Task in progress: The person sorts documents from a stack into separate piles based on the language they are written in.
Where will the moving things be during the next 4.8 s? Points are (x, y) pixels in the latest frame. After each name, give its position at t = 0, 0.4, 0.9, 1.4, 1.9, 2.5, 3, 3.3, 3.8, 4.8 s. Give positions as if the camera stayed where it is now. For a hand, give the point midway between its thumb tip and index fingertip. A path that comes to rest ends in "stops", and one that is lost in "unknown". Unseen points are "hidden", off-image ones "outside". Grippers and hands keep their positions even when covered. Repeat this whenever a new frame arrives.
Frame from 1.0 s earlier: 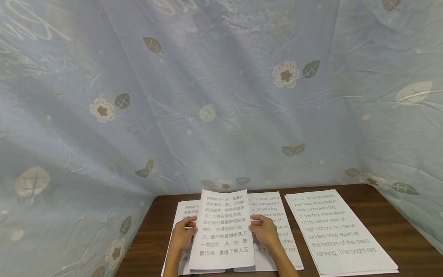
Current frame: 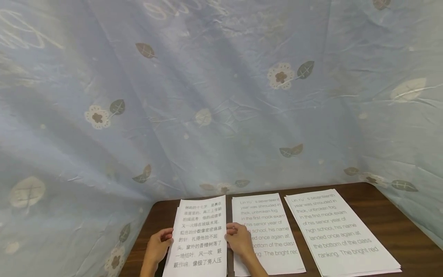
left hand: (173, 234) (171, 233) (171, 234) (171, 234) (171, 234) (171, 231) (174, 230) (179, 229) (197, 226) (231, 221)
right hand: (225, 229) (222, 229) (222, 229) (222, 228) (222, 229) (225, 229) (235, 225) (241, 223) (254, 221) (281, 220)

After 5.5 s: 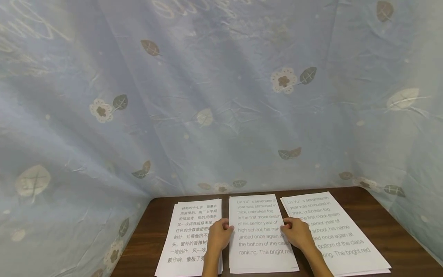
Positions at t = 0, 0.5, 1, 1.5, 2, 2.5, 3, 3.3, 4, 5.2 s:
white sheet with English text: (258, 230) (258, 230) (258, 230) (258, 230) (257, 228) (258, 220) (260, 218) (260, 219) (266, 225) (307, 228)
left hand: (230, 223) (231, 223) (230, 224) (229, 224) (230, 223) (229, 220) (230, 218) (230, 217) (236, 218) (277, 219)
right hand: (283, 223) (282, 224) (281, 223) (281, 223) (280, 222) (282, 218) (285, 216) (284, 216) (289, 216) (330, 217)

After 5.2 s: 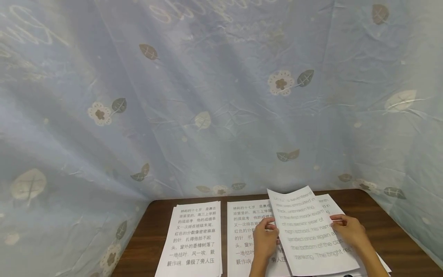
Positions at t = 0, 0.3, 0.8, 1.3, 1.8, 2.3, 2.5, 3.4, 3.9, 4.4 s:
white sheet with English text: (306, 231) (317, 231) (330, 232) (329, 231) (326, 233) stops
left hand: (275, 222) (286, 224) (299, 224) (300, 225) (298, 225) (288, 224) (284, 225) (247, 220) (229, 220) (223, 220)
right hand: (330, 219) (340, 220) (355, 221) (354, 219) (353, 218) (343, 216) (340, 217) (308, 220) (288, 219) (282, 220)

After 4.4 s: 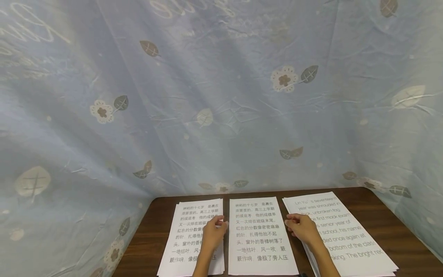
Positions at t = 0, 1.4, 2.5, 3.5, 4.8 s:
white sheet with Chinese text: (258, 232) (258, 232) (258, 231) (255, 228) (213, 233)
left hand: (225, 218) (230, 225) (230, 224) (227, 220) (186, 225)
right hand: (285, 218) (282, 224) (282, 222) (278, 220) (237, 226)

